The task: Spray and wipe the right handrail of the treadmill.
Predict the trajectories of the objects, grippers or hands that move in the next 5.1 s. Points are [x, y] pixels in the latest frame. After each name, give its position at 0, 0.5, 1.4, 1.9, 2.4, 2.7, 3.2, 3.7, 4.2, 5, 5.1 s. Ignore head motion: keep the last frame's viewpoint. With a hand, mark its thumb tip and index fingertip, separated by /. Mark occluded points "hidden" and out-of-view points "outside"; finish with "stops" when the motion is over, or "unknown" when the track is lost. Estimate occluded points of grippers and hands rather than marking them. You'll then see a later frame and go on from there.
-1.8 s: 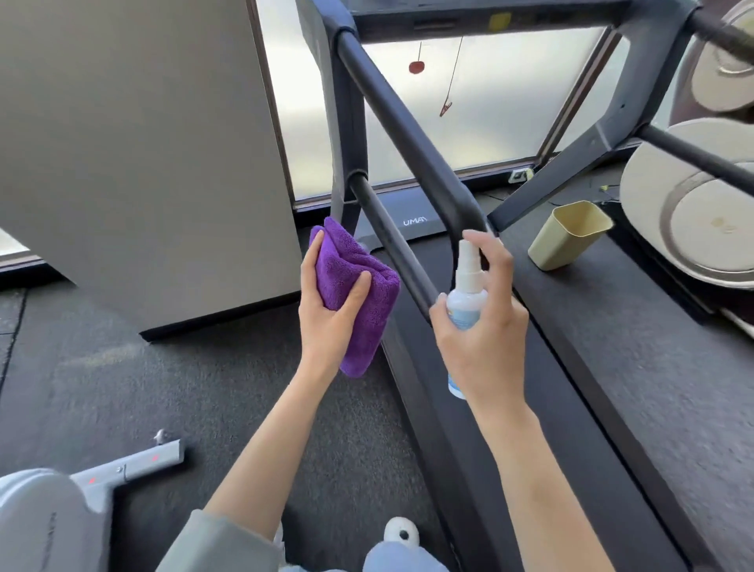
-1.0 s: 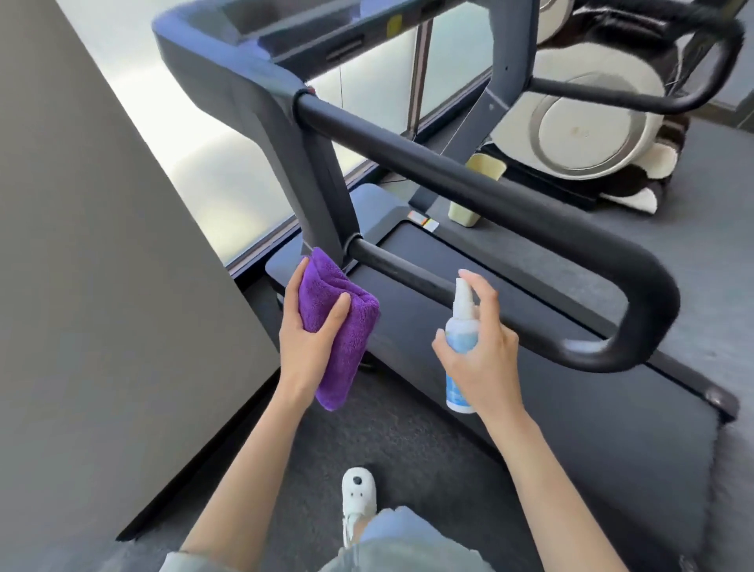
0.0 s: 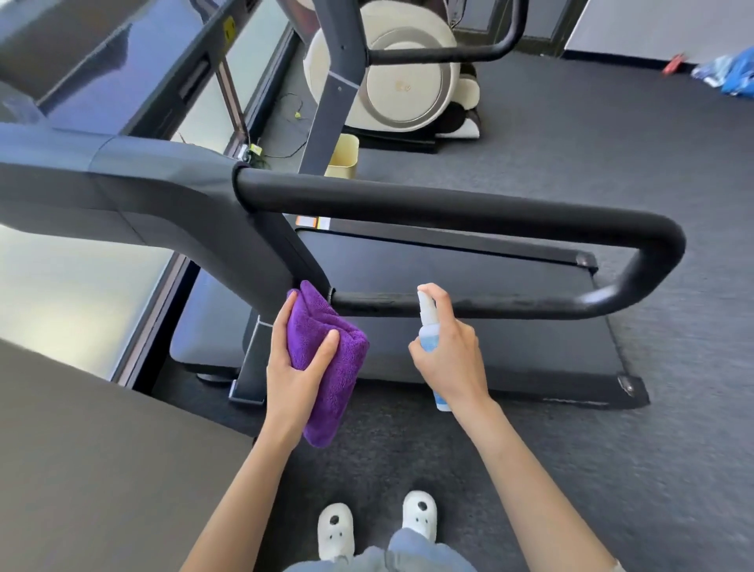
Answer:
purple cleaning cloth: [326, 359] [344, 364] [384, 374] [407, 381] [424, 392] [408, 390] [386, 282] [376, 304] [373, 307] [380, 307] [382, 306]
small white and blue spray bottle: [434, 350] [463, 351] [553, 355] [572, 361] [618, 363] [585, 361] [566, 356] [535, 346] [521, 334] [528, 348] [534, 350]
left hand: [337, 333]/[296, 291] [355, 338]/[314, 296] [397, 347]/[352, 305] [421, 354]/[378, 311] [433, 367]/[398, 323] [418, 369]/[371, 340] [401, 281]/[366, 244] [408, 278]/[383, 283] [402, 287]/[371, 296] [403, 287]/[375, 292] [397, 281]/[372, 288]
right hand: [423, 341]/[420, 289] [456, 341]/[457, 288] [541, 344]/[555, 292] [555, 348]/[579, 298] [600, 347]/[630, 305] [566, 348]/[587, 297] [543, 343]/[557, 292] [514, 336]/[524, 286] [500, 323]/[510, 272] [507, 335]/[520, 285] [513, 336]/[528, 287]

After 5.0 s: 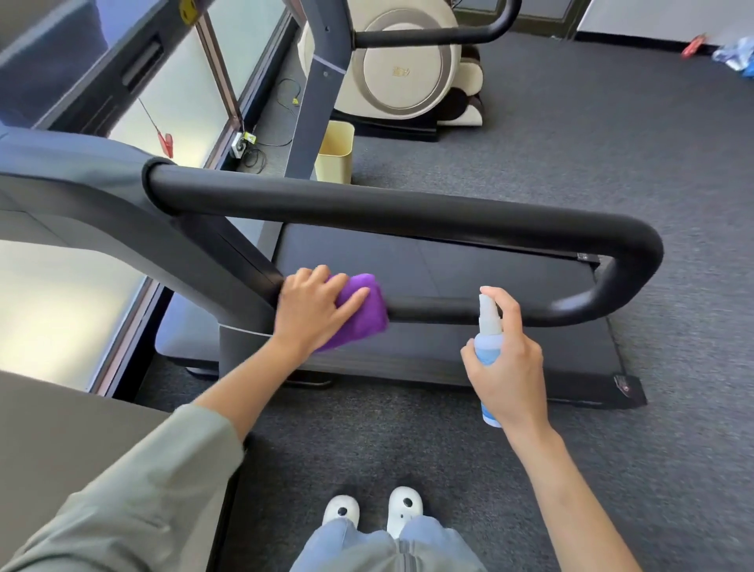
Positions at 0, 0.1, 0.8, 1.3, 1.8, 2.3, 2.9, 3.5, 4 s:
purple cleaning cloth: [342, 310] [344, 309] [380, 311] [389, 308] [515, 314] [487, 315] [578, 314] [440, 314] [508, 314]
small white and blue spray bottle: [490, 360] [497, 362] [536, 392] [549, 376] [650, 394] [644, 375] [684, 375] [632, 386] [611, 388]
left hand: [365, 290]/[339, 293] [358, 283]/[336, 290] [411, 301]/[381, 294] [423, 292]/[402, 294] [558, 313]/[524, 288] [524, 291]/[493, 292] [583, 289]/[562, 291] [474, 298]/[436, 285] [553, 292]/[517, 290]
right hand: [471, 344]/[482, 292] [477, 346]/[491, 294] [517, 373]/[538, 321] [530, 362]/[553, 311] [616, 371]/[648, 323] [614, 359]/[636, 310] [647, 355]/[686, 309] [602, 368]/[627, 323] [579, 369]/[604, 321]

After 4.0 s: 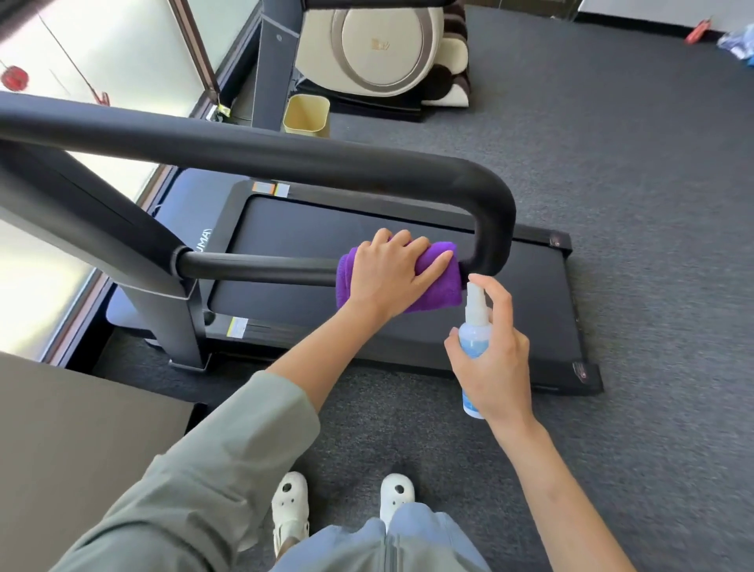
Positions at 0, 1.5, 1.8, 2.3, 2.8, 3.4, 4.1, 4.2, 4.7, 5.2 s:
purple cleaning cloth: [401, 278] [272, 271] [378, 277] [268, 280] [239, 278] [286, 278] [372, 284] [403, 284] [373, 286] [411, 292]
small white and blue spray bottle: [476, 350] [408, 349] [446, 346] [437, 348] [403, 338] [432, 339] [504, 339] [511, 340] [511, 328] [494, 319]
left hand: [440, 255]/[416, 255] [308, 246]/[296, 252] [425, 270]/[405, 250] [271, 268]/[248, 266] [184, 258]/[207, 273] [250, 249]/[262, 270] [339, 252]/[338, 281] [374, 254]/[370, 282] [334, 256]/[332, 287] [387, 254]/[375, 287]
right hand: [454, 332]/[470, 281] [393, 330]/[407, 278] [427, 328]/[445, 275] [418, 330]/[432, 278] [380, 325]/[383, 271] [408, 329]/[412, 275] [476, 328]/[489, 278] [482, 329]/[498, 278] [483, 317]/[500, 265] [468, 311]/[478, 257]

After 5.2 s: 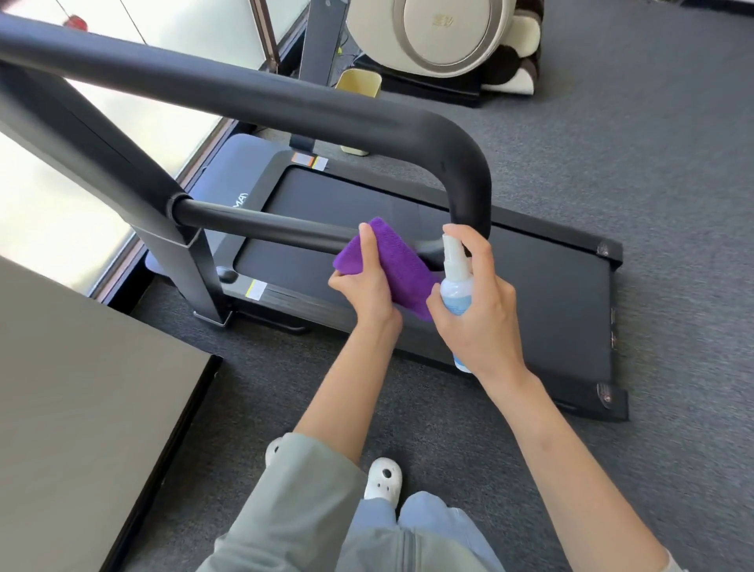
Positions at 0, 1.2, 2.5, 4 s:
purple cleaning cloth: [391, 267] [174, 281] [199, 294] [211, 222]
small white and blue spray bottle: [459, 303] [276, 272] [357, 300] [324, 278]
left hand: [367, 222]/[357, 258] [165, 229]/[161, 240] [183, 244]/[191, 252] [235, 188]/[235, 209]
right hand: [437, 291]/[449, 232] [271, 262]/[257, 200] [353, 288]/[365, 231] [318, 266]/[320, 206]

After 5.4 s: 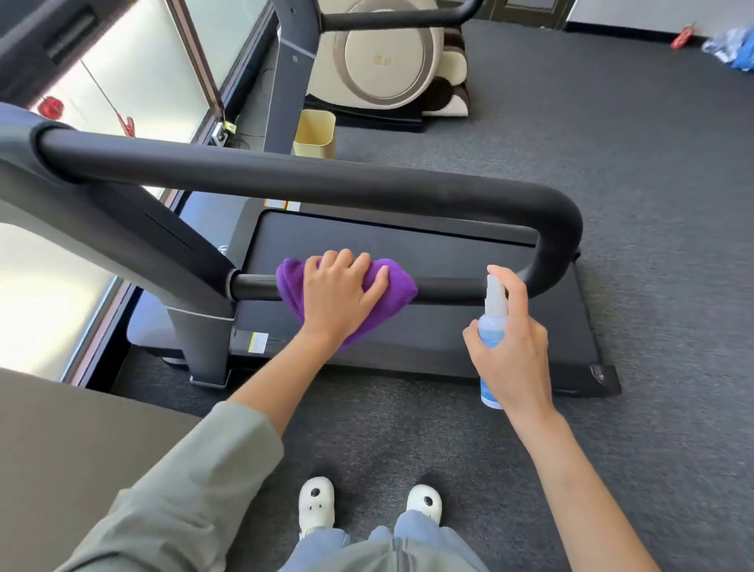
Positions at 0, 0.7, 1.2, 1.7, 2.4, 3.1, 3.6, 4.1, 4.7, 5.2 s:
purple cleaning cloth: [348, 295] [435, 293] [383, 296] [470, 292] [476, 296] [396, 296] [375, 292] [300, 357] [285, 289] [278, 291]
small white and blue spray bottle: [494, 341] [557, 365] [539, 363] [584, 367] [605, 370] [556, 367] [556, 359] [516, 377] [506, 369] [455, 356]
left hand: [380, 268]/[361, 280] [477, 267]/[456, 278] [426, 295]/[403, 263] [492, 252]/[486, 269] [500, 259]/[483, 278] [457, 282]/[422, 266] [421, 315]/[397, 266] [268, 332]/[258, 343] [265, 255]/[267, 291] [250, 255]/[252, 301]
right hand: [474, 325]/[489, 270] [535, 344]/[565, 295] [519, 344]/[543, 293] [560, 347]/[590, 298] [579, 351]/[610, 300] [533, 347]/[561, 299] [531, 337]/[561, 286] [490, 357]/[509, 304] [479, 350]/[499, 299] [435, 342]/[444, 289]

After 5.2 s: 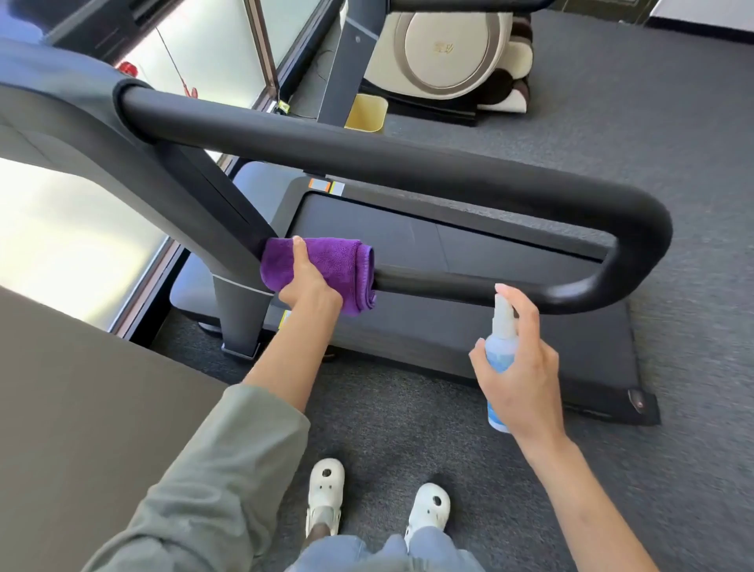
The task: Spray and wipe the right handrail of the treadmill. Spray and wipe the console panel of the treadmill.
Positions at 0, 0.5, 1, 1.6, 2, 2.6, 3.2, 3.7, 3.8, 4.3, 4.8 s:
purple cleaning cloth: [320, 271] [365, 277] [456, 287] [413, 282] [442, 290] [562, 308] [637, 280] [643, 271] [644, 270] [662, 256] [620, 236]
small white and blue spray bottle: [501, 362] [516, 347] [588, 384] [649, 380] [685, 313] [719, 255] [733, 248] [710, 216] [705, 212] [654, 174] [679, 30]
left hand: [298, 233]/[294, 279] [342, 237]/[339, 280] [450, 253]/[418, 289] [411, 251]/[376, 289] [442, 259]/[407, 286] [559, 275]/[540, 283] [654, 236]/[580, 273] [668, 226]/[596, 242] [668, 226]/[596, 241] [676, 200]/[605, 241] [592, 163]/[574, 255]
right hand: [479, 344]/[498, 290] [494, 330]/[512, 275] [557, 363]/[588, 312] [612, 359]/[642, 306] [643, 298]/[696, 238] [683, 256]/[699, 201] [698, 248]/[719, 190] [674, 215]/[704, 152] [667, 213]/[701, 150] [617, 178]/[646, 107] [648, 56]/outside

